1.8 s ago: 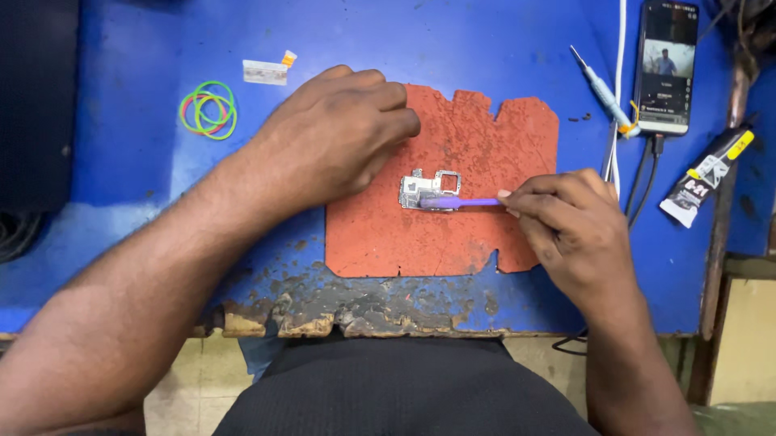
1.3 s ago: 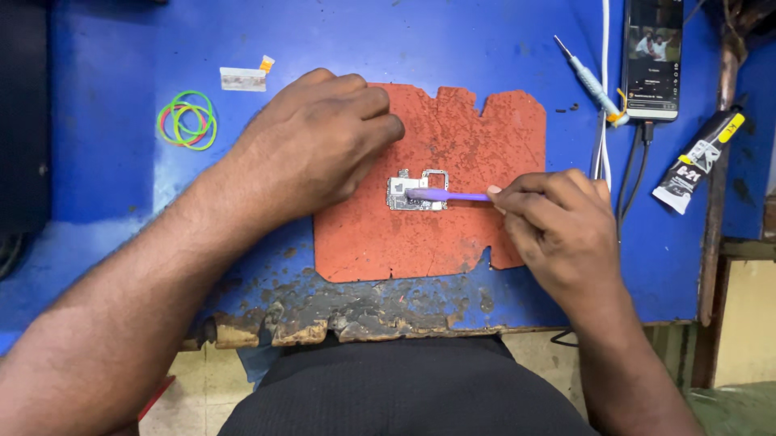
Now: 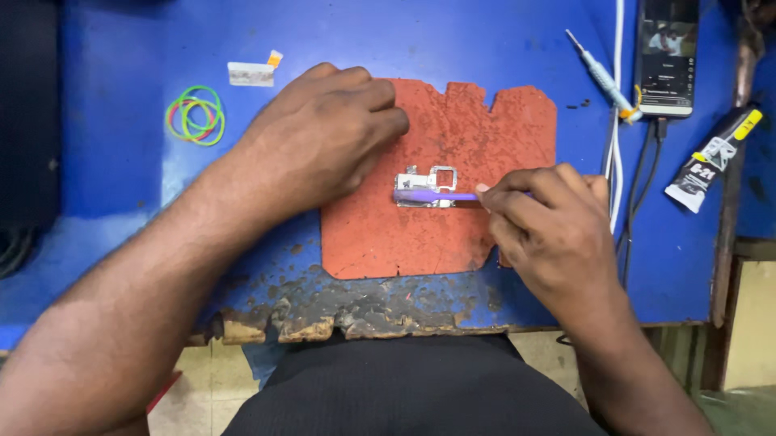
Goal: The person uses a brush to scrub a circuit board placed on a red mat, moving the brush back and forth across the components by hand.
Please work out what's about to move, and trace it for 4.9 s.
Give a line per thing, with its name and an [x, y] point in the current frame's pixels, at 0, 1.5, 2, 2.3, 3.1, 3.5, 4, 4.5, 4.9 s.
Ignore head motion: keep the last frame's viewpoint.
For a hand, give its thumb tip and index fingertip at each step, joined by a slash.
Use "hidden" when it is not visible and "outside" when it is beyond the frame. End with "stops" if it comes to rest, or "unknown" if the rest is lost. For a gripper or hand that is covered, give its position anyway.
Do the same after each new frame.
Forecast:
purple toothbrush: [455, 196] [475, 192] [466, 197] [458, 200] [458, 189] [488, 177] [474, 178] [452, 180] [462, 138]
left hand: [374, 146]/[384, 134] [368, 114]/[381, 101] [379, 120]/[384, 110] [379, 117]/[382, 106] [378, 115]/[381, 105] [375, 123]/[379, 110] [378, 120]/[381, 109] stops
right hand: [497, 213]/[498, 205] [504, 205]/[502, 198] [502, 213]/[500, 203] [496, 215]/[495, 204] [502, 207]/[500, 200] [527, 189]/[508, 183] [521, 186]/[497, 176] [511, 190]/[486, 186] [506, 119]/[487, 128]

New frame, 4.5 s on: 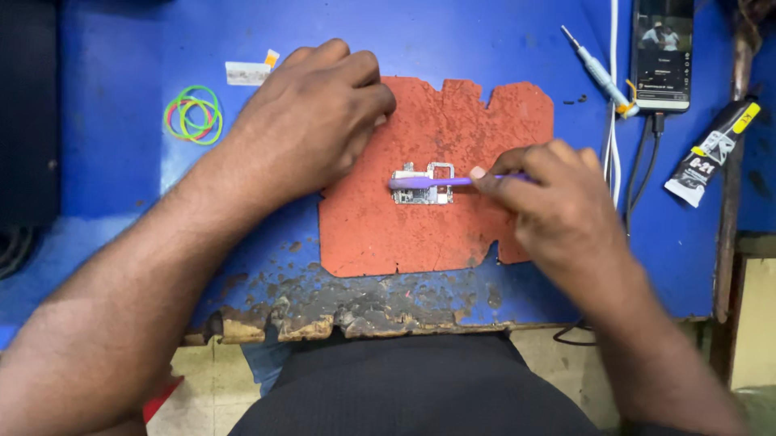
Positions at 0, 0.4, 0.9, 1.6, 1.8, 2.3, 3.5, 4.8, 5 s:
purple toothbrush: [451, 182] [459, 141] [486, 144] [466, 161] [471, 158] [442, 188] [445, 186] [432, 188] [469, 164]
left hand: [378, 124]/[382, 111] [379, 122]/[383, 109] [382, 137]/[385, 127] [402, 226]/[404, 164] [380, 194]/[397, 171] [377, 195]/[396, 176] [376, 194]/[391, 180] [380, 192]/[398, 174] [381, 190]/[398, 176]
right hand: [509, 191]/[484, 187] [502, 122]/[484, 131] [537, 121]/[525, 114] [507, 141]/[504, 130] [509, 134]/[511, 131] [502, 152]/[496, 162] [511, 157]/[497, 167] [501, 159]/[488, 166] [514, 141]/[502, 148]

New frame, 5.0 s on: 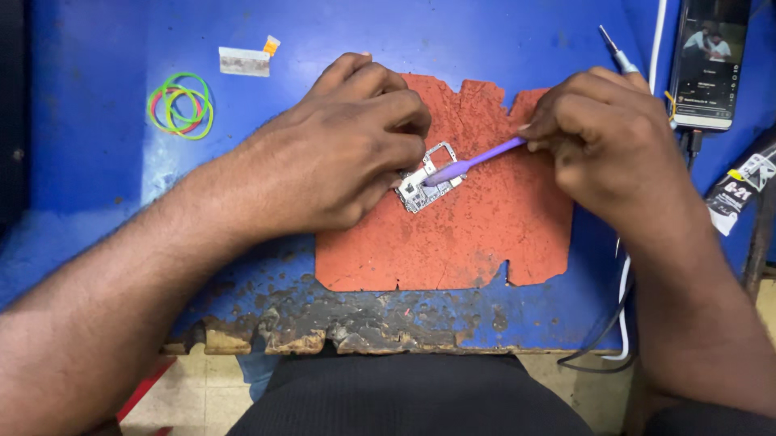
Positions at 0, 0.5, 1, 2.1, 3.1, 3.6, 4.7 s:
purple toothbrush: [485, 156] [449, 187] [475, 174] [460, 168] [477, 150] [451, 179] [460, 175]
left hand: [385, 181]/[405, 167] [384, 186]/[406, 167] [390, 178]/[408, 163] [384, 185]/[407, 165] [375, 175]/[410, 158] [380, 174]/[420, 149] [375, 170]/[430, 135]
right hand: [538, 133]/[525, 141] [536, 157]/[519, 167] [538, 147]/[521, 157] [527, 136]/[519, 144] [522, 128]/[517, 143] [525, 145]/[512, 156] [522, 156]/[516, 161]

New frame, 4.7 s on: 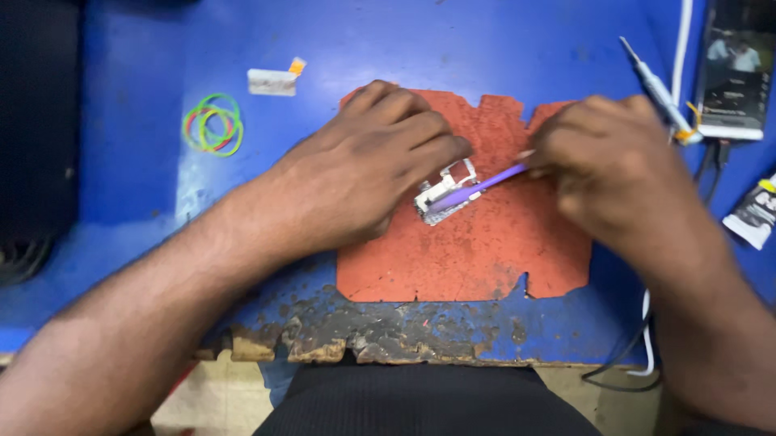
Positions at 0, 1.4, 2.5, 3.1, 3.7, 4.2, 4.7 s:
purple toothbrush: [485, 184] [496, 168] [481, 174] [486, 173] [497, 182] [463, 196] [489, 173]
left hand: [403, 181]/[456, 148] [412, 172]/[448, 152] [395, 178]/[438, 157] [396, 181]/[440, 160] [400, 191]/[437, 167] stops
right hand: [547, 165]/[541, 170] [560, 144]/[548, 153] [550, 155]/[534, 166] [554, 149]/[542, 160] [559, 154]/[536, 159] [545, 171]/[523, 178] [552, 150]/[540, 166]

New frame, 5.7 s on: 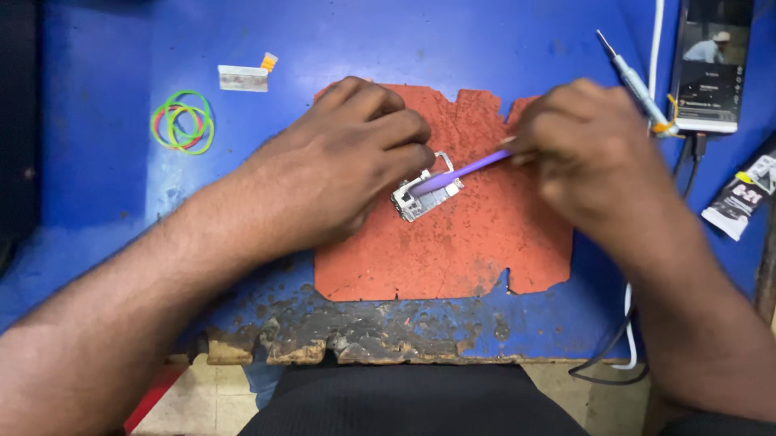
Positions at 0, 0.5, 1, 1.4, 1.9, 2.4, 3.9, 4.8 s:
purple toothbrush: [469, 168] [463, 178] [455, 181] [457, 188] [488, 168] [446, 191] [478, 168] [427, 199]
right hand: [532, 148]/[519, 157] [534, 146]/[520, 156] [518, 161]/[511, 171] [539, 159]/[523, 169] [538, 135]/[530, 148] [524, 161]/[513, 172] [533, 142]/[526, 151] [508, 167]/[497, 175]

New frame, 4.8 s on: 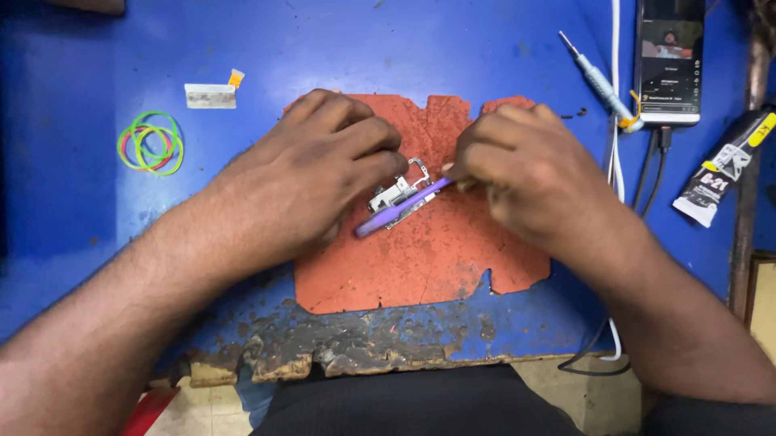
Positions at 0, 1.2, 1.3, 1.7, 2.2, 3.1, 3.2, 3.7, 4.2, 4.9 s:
purple toothbrush: [412, 200] [448, 176] [443, 177] [412, 195] [447, 174] [437, 187] [451, 175] [421, 199] [444, 183] [430, 198]
right hand: [490, 166]/[479, 175] [500, 147]/[496, 154] [498, 155]/[491, 164] [480, 164]/[471, 174] [493, 147]/[489, 154] [507, 157]/[491, 162] [499, 148]/[487, 155] [490, 175]/[480, 179] [501, 160]/[491, 169] [506, 163]/[493, 174]

